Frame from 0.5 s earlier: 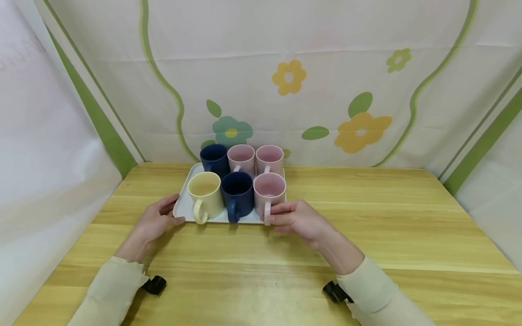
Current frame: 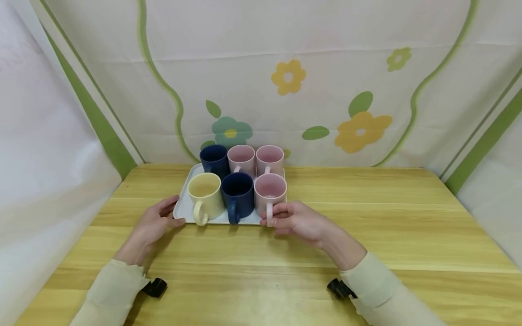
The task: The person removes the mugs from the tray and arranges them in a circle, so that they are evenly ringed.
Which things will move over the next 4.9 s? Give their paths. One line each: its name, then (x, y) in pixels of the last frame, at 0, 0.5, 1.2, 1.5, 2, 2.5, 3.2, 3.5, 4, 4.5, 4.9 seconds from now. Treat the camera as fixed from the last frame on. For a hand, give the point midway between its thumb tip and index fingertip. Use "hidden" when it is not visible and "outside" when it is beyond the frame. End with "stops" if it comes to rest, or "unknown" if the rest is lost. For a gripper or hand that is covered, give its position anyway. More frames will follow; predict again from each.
pink mug: (271, 195) (271, 197) (269, 199) (269, 203) (282, 200) (309, 186) (335, 176) (338, 173) (341, 171) (342, 168) (342, 166)
right hand: (264, 222) (275, 215) (276, 213) (278, 217) (293, 216) (316, 200) (340, 184) (346, 179) (356, 175) (364, 170) (363, 165)

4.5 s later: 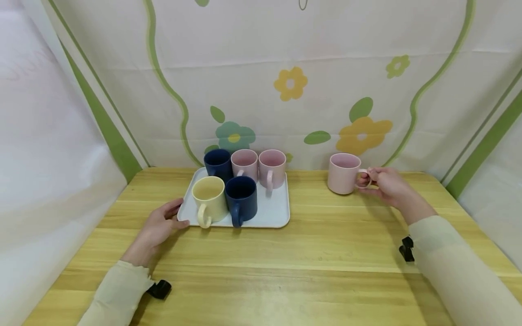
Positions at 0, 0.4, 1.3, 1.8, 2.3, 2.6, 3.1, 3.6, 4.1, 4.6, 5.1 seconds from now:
right hand: (365, 174) (364, 169) (376, 162) (361, 159) (319, 171) (291, 185) (259, 207) (245, 218) (237, 223) (239, 224) (250, 218)

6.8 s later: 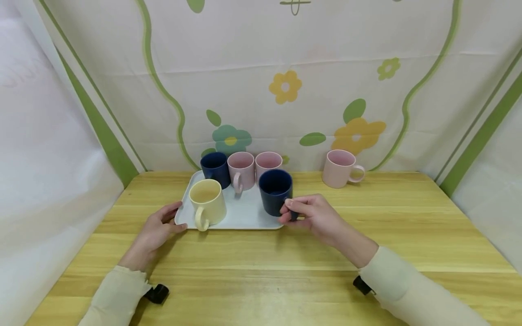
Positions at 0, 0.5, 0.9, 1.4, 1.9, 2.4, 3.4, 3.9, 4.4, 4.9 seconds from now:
dark blue mug: (276, 192) (304, 188) (323, 184) (347, 186) (360, 189) (365, 187) (365, 182) stops
right hand: (283, 209) (313, 205) (334, 203) (358, 202) (371, 200) (382, 197) (386, 189) (398, 176) (381, 166) (342, 166)

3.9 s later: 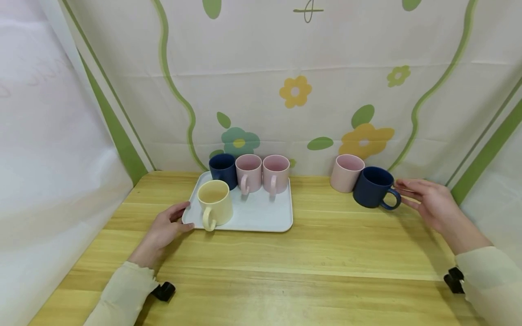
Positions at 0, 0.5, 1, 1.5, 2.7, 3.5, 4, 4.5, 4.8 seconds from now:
right hand: (405, 182) (389, 171) (350, 170) (305, 179) (225, 212) (202, 224) (203, 224) (214, 217) (214, 217)

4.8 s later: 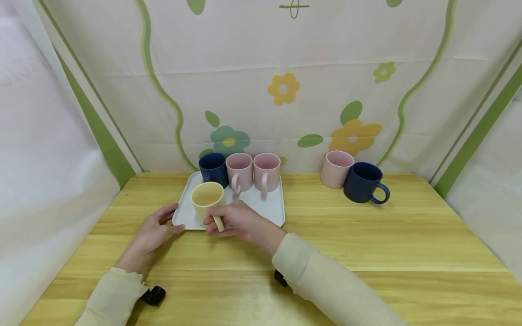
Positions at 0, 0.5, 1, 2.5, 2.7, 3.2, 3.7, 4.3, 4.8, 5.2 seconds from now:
yellow mug: (209, 202) (215, 202) (231, 205) (306, 190) (311, 188) (316, 186) (321, 185) (320, 180) (317, 177) (317, 176)
right hand: (204, 218) (212, 217) (229, 222) (303, 199) (307, 195) (312, 190) (313, 188) (304, 183) (302, 182) (300, 180)

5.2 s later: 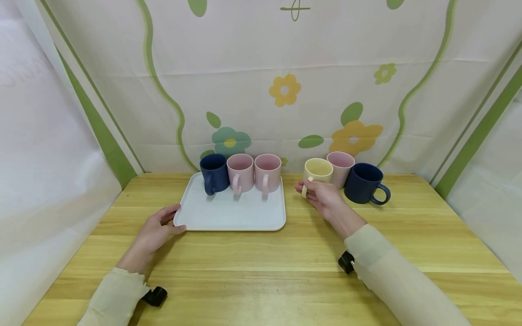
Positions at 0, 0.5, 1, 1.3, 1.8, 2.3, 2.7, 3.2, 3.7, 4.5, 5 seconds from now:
right hand: (301, 181) (303, 182) (312, 186) (310, 184) (288, 183) (273, 182) (268, 180) (262, 180) (258, 180) (258, 178) (264, 177)

